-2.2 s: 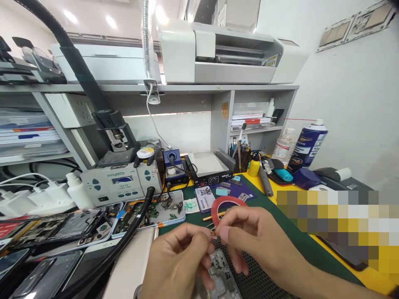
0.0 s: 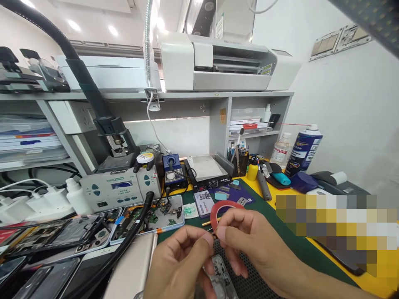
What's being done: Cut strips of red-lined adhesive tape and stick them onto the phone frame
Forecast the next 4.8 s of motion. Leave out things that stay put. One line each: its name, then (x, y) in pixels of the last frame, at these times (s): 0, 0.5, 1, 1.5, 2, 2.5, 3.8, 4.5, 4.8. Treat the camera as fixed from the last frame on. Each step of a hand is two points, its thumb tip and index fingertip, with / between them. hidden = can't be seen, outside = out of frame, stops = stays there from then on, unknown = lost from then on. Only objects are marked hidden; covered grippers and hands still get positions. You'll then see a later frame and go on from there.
left hand: (216, 231)/(214, 247) (214, 235)/(211, 249) (217, 235)/(214, 245) (213, 232)/(209, 247) (218, 237)/(214, 252) (215, 236)/(214, 255) (206, 232)/(212, 244) (209, 233)/(216, 251) (210, 233)/(217, 251)
right hand: (214, 231)/(219, 239) (219, 237)/(223, 236) (212, 228)/(215, 223) (213, 232)/(214, 225) (210, 244)/(220, 246) (217, 230)/(223, 240) (214, 240)/(218, 247) (209, 240)/(217, 243) (209, 240)/(218, 243)

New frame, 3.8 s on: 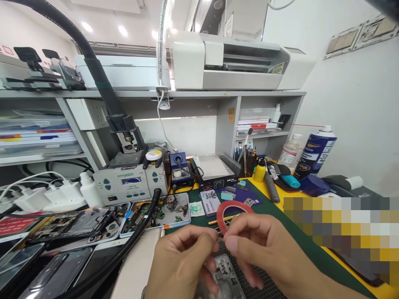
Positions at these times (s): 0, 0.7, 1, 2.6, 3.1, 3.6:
small strip of red-lined adhesive tape: (221, 239) (222, 238) (222, 238) (228, 245) (223, 242) (219, 239)
left hand: (216, 230)/(220, 243) (218, 232)/(226, 250) (220, 232)/(226, 249) (229, 240)/(230, 256) (222, 234)/(225, 248) (215, 231)/(218, 246)
right hand: (225, 239)/(227, 246) (218, 239)/(226, 242) (219, 238)/(227, 242) (227, 239)/(236, 249) (220, 249)/(230, 247) (218, 251)/(229, 251)

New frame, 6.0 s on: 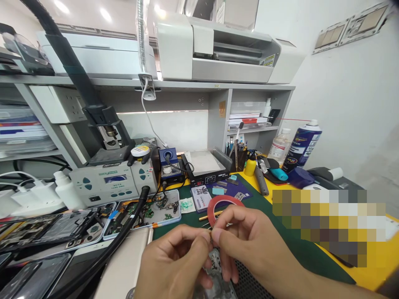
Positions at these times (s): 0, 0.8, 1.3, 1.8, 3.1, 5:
right hand: (207, 235)/(215, 237) (205, 241)/(217, 237) (208, 235)/(212, 243) (213, 233)/(219, 248) (211, 231)/(223, 246) (215, 240)/(225, 256)

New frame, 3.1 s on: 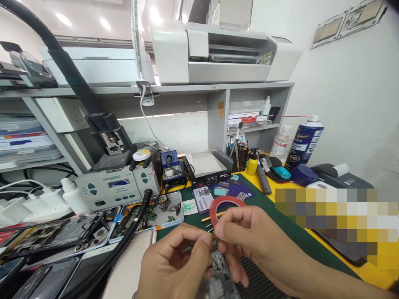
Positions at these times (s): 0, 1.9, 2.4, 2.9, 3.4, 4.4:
small strip of red-lined adhesive tape: (213, 238) (215, 243) (213, 234) (213, 236) outside outside
right hand: (211, 233)/(223, 247) (215, 242)/(225, 258) (211, 247)/(216, 244) (213, 232)/(218, 237) outside outside

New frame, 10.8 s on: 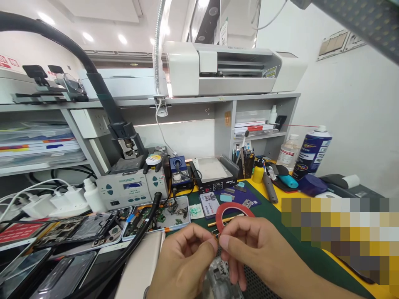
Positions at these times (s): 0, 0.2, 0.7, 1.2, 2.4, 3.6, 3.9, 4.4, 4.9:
small strip of red-lined adhesive tape: (219, 241) (223, 226) (218, 236) (226, 224) hidden hidden hidden hidden hidden
left hand: (218, 239)/(214, 249) (194, 226)/(192, 236) (186, 232)/(184, 241) (188, 243)/(186, 257) (190, 248)/(191, 262) (196, 234)/(194, 247) (195, 233)/(195, 245) (202, 243)/(201, 252) (200, 243)/(201, 255)
right hand: (216, 243)/(220, 250) (220, 227)/(227, 240) (219, 235)/(224, 245) (230, 223)/(232, 234) (231, 214)/(235, 222) (290, 262)/(284, 252) (288, 264)/(291, 257) (262, 261)/(268, 266) (238, 234)/(244, 245)

